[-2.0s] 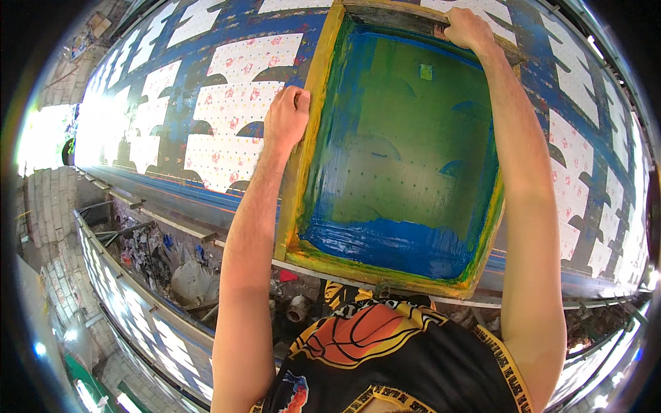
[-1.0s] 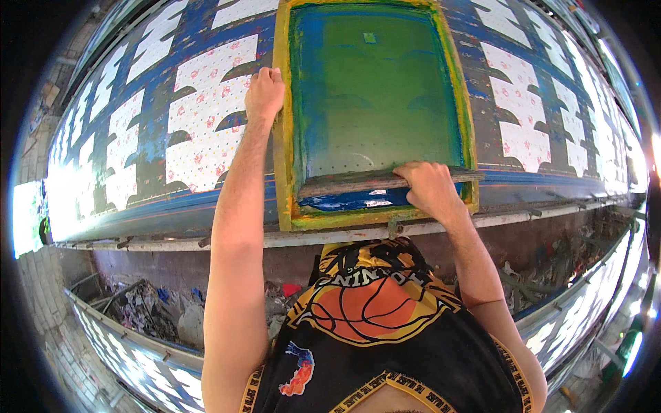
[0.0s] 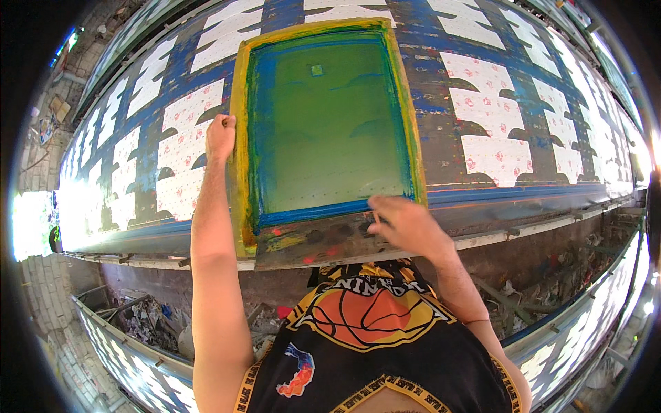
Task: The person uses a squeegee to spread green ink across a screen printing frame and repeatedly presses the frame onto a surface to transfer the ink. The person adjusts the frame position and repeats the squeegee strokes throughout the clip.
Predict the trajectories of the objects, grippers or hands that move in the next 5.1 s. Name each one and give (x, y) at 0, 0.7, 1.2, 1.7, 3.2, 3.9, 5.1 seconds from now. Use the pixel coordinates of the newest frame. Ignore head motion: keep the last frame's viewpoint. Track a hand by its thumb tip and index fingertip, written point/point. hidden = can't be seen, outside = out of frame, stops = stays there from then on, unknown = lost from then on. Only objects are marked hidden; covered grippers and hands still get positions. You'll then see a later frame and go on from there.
yellow screen printing frame with green mesh: (324, 132) (328, 128) (374, 113) (480, 118) (477, 134) (482, 136) (475, 130)
paint-stained wooden squeegee: (333, 242) (337, 240) (383, 229) (497, 218) (502, 210) (501, 203) (446, 37)
left hand: (232, 116)/(228, 119) (228, 121)/(223, 124) (249, 102)/(245, 106) (382, 93)/(370, 93) (414, 96)/(398, 88) (420, 93)/(404, 91) (407, 94)/(400, 99)
right hand: (375, 228)/(375, 200) (411, 194)/(422, 168) (461, 178)/(469, 154) (534, 182)/(535, 163) (515, 216)/(508, 199) (516, 209)/(509, 190) (467, 42)/(463, 35)

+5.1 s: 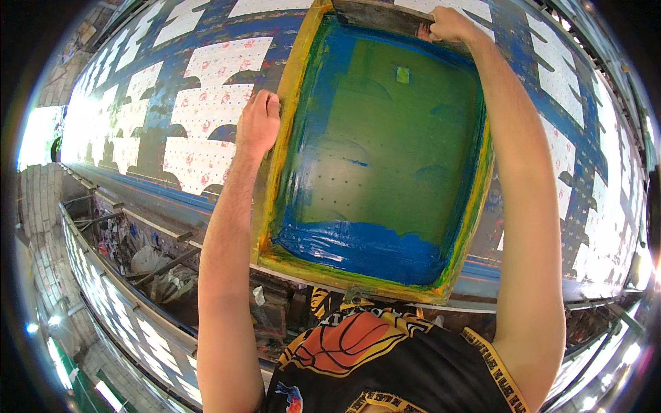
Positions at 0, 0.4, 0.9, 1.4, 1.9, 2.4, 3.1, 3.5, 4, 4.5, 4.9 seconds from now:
paint-stained wooden squeegee: (407, 23) (401, 54) (373, 224) (363, 259) (378, 175) (403, 34) (397, 67) (369, 225) (359, 261) (362, 283) (363, 278)
left hand: (274, 96)/(272, 99) (275, 92)/(274, 94) (281, 88)/(279, 89) (285, 86)/(282, 87) (283, 88)/(281, 90) (278, 94)/(277, 98) (278, 92)/(277, 96) (285, 86)/(282, 89) (291, 91)/(279, 87) (277, 91)/(269, 91) (272, 92)/(264, 93)
right hand: (437, 32)/(436, 24) (432, 70)/(429, 62) (394, 234)/(394, 225) (386, 273)/(378, 250) (397, 190)/(389, 168) (418, 38)/(415, 31) (412, 77)/(417, 71) (396, 235)/(389, 222) (384, 275)/(378, 257) (419, 280)/(434, 250) (443, 251)/(465, 228)

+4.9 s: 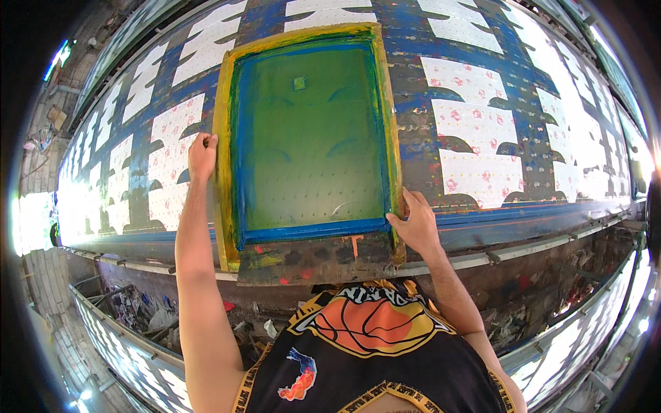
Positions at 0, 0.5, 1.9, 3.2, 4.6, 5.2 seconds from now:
yellow screen printing frame with green mesh: (308, 145) (335, 135) (457, 147) (467, 152) (465, 144) (466, 150)
paint-stained wooden squeegee: (315, 259) (345, 259) (492, 244) (491, 239) (451, 44) (468, 100)
left hand: (213, 135)/(210, 137) (222, 127)/(216, 127) (389, 107)/(370, 107) (394, 102)/(379, 102) (388, 110)/(380, 113) (389, 106)/(380, 109)
right hand: (388, 215)/(405, 187) (424, 208)/(434, 179) (518, 238)/(519, 216) (512, 242)/(501, 225) (464, 48)/(461, 44) (476, 104)/(475, 100)

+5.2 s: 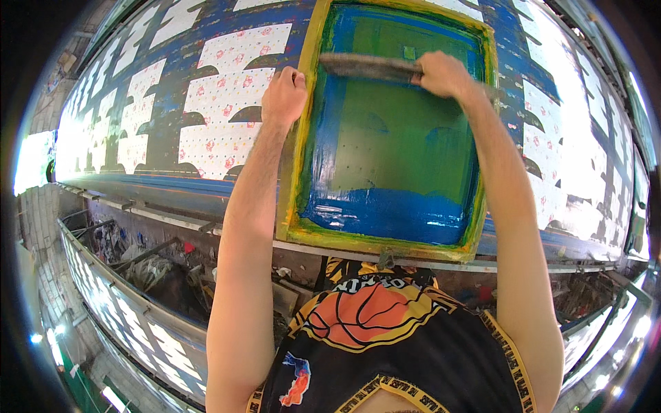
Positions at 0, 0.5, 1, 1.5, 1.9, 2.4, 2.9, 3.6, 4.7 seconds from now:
yellow screen printing frame with green mesh: (395, 129) (397, 131) (397, 131) (385, 122) (403, 125) (430, 122) (530, 155) (545, 172) (534, 175)
paint-stained wooden squeegee: (401, 71) (387, 224) (391, 238) (397, 247) (394, 245) (419, 246) (518, 253) (525, 258) (531, 249)
left hand: (299, 74)/(295, 76) (304, 70)/(299, 71) (305, 71)/(295, 69) (290, 72)/(279, 72) (289, 75)/(278, 75) (305, 65)/(290, 64) (465, 94)/(448, 85) (490, 120)/(476, 107) (505, 119)/(483, 105)
right hand: (417, 77)/(419, 74) (405, 229)/(397, 212) (400, 243)/(396, 228) (455, 238)/(467, 212) (463, 210)/(483, 189) (488, 209)/(506, 188) (554, 224)/(563, 209) (560, 240)/(568, 222) (549, 257)/(545, 244)

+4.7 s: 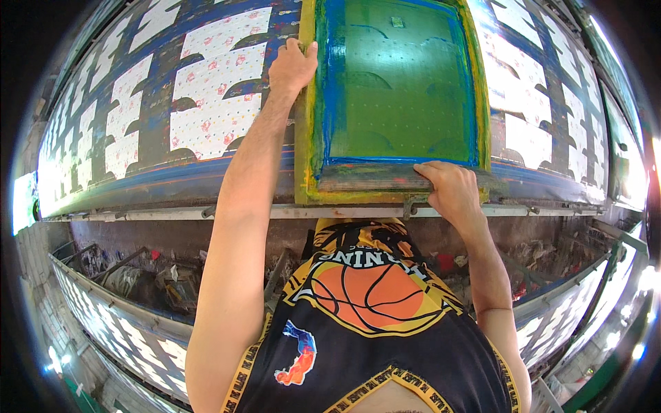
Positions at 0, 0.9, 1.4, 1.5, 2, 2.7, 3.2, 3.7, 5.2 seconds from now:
yellow screen printing frame with green mesh: (397, 93) (391, 83) (391, 85) (393, 84) (393, 88) (391, 85) (374, 80) (402, 78) (524, 115)
paint-stained wooden squeegee: (403, 180) (395, 8) outside (392, 3) (404, 144) (413, 180) (425, 187) (421, 187) (532, 196)
left hand: (314, 45)/(296, 45) (295, 49)/(289, 57) (288, 51)/(280, 56) (289, 49)/(282, 54) (295, 45)/(287, 52) (297, 46)/(283, 50) (285, 48)/(272, 53) (284, 50)/(272, 53) (471, 69)/(456, 66)
right hand: (438, 186)/(420, 168) (408, 12)/(401, 6) outside (399, 3)/(400, 0) (417, 153)/(407, 141) (412, 192)/(405, 172) (468, 169)/(474, 141) (469, 160)/(479, 140) (552, 177)/(554, 163)

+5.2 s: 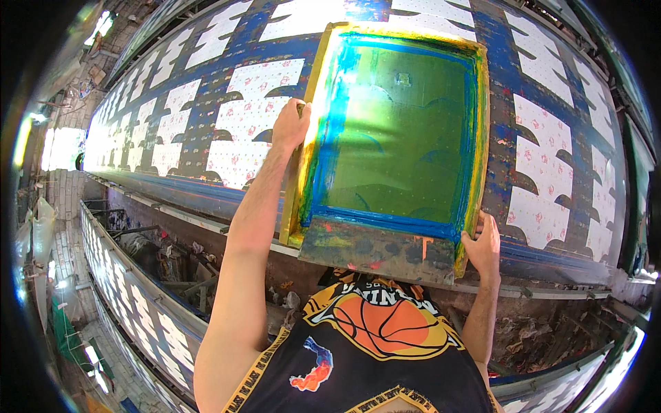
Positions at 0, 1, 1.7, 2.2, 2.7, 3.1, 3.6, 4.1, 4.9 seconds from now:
paint-stained wooden squeegee: (378, 252) (389, 243) (391, 244) (389, 234) (400, 103) (400, 46) (394, 51) (394, 185) (382, 245)
right hand: (465, 234)/(477, 214) (404, 256)/(393, 233) (409, 262)/(398, 237) (408, 248)/(394, 222) (422, 110)/(411, 100) (413, 53)/(416, 48) (412, 58)/(418, 53) (415, 194)/(402, 181) (391, 259)/(383, 240)

